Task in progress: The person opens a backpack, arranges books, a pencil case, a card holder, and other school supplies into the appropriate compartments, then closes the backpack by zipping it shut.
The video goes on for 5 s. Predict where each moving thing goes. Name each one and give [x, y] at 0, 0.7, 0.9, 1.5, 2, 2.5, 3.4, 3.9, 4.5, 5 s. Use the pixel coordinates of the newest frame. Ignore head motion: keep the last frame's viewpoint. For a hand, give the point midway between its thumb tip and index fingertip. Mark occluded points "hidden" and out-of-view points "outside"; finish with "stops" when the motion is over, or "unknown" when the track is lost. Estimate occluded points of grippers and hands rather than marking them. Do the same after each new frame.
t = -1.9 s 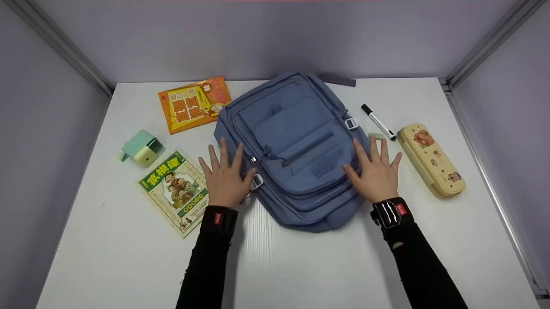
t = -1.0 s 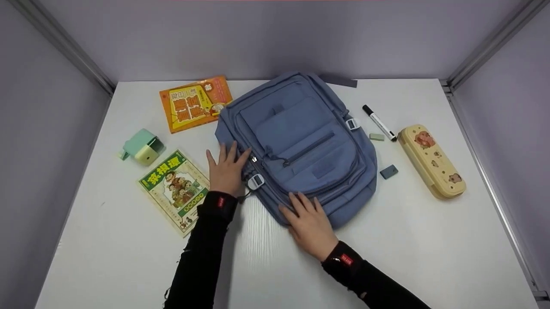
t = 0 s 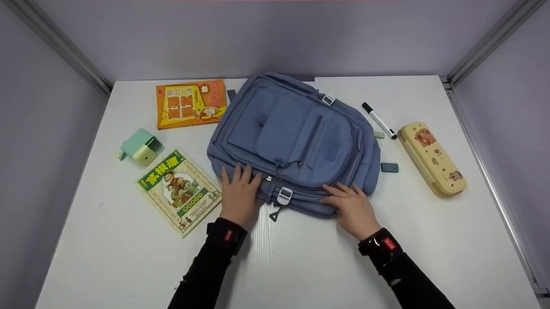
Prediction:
left hand: [260, 187] [271, 191] [271, 191] [273, 190] [265, 188] [263, 188] [316, 185] [326, 183] [321, 197] [306, 202]
right hand: [329, 204] [343, 182] [338, 184] [296, 208] [307, 205] [335, 202] [355, 196] [357, 197] [375, 186] [379, 182]

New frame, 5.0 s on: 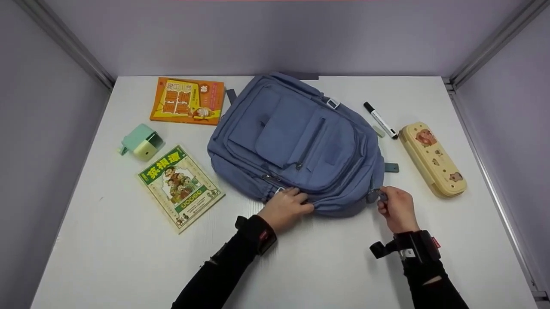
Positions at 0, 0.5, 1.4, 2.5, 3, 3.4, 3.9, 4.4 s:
left hand: [304, 207] [277, 197] [323, 206] [300, 209] [271, 207] [257, 202] [262, 198] [324, 198]
right hand: [380, 191] [374, 187] [369, 191] [371, 190] [375, 188] [374, 188] [371, 193] [361, 195]

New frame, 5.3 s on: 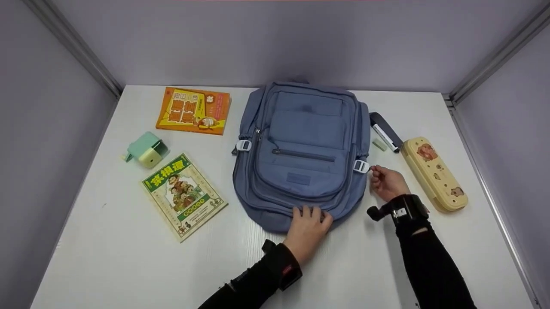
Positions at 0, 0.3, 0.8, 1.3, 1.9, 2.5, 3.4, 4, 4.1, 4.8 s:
green and cream book: [184, 196] [184, 196] [184, 196] [184, 196] [184, 196] [184, 194] [183, 191] [176, 192] [174, 184] [287, 154]
left hand: [319, 218] [318, 218] [318, 216] [302, 214] [193, 198] [178, 217] [173, 215] [152, 211] [148, 206] [253, 163]
right hand: [374, 167] [373, 154] [366, 161] [350, 180] [334, 210] [335, 203] [363, 91] stops

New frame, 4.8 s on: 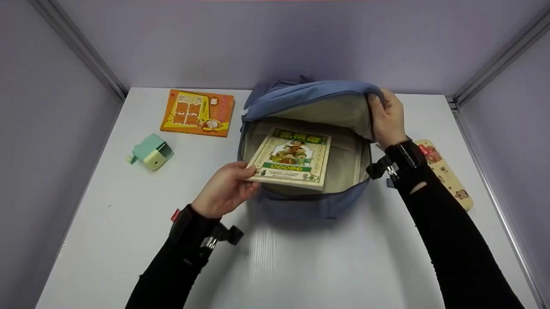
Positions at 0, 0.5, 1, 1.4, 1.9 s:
green and cream book: [291, 157] [314, 144] stops
left hand: [257, 166] [277, 145] [217, 141] [219, 143] [225, 136]
right hand: [367, 95] [364, 101] [363, 105] [363, 110] [362, 116]

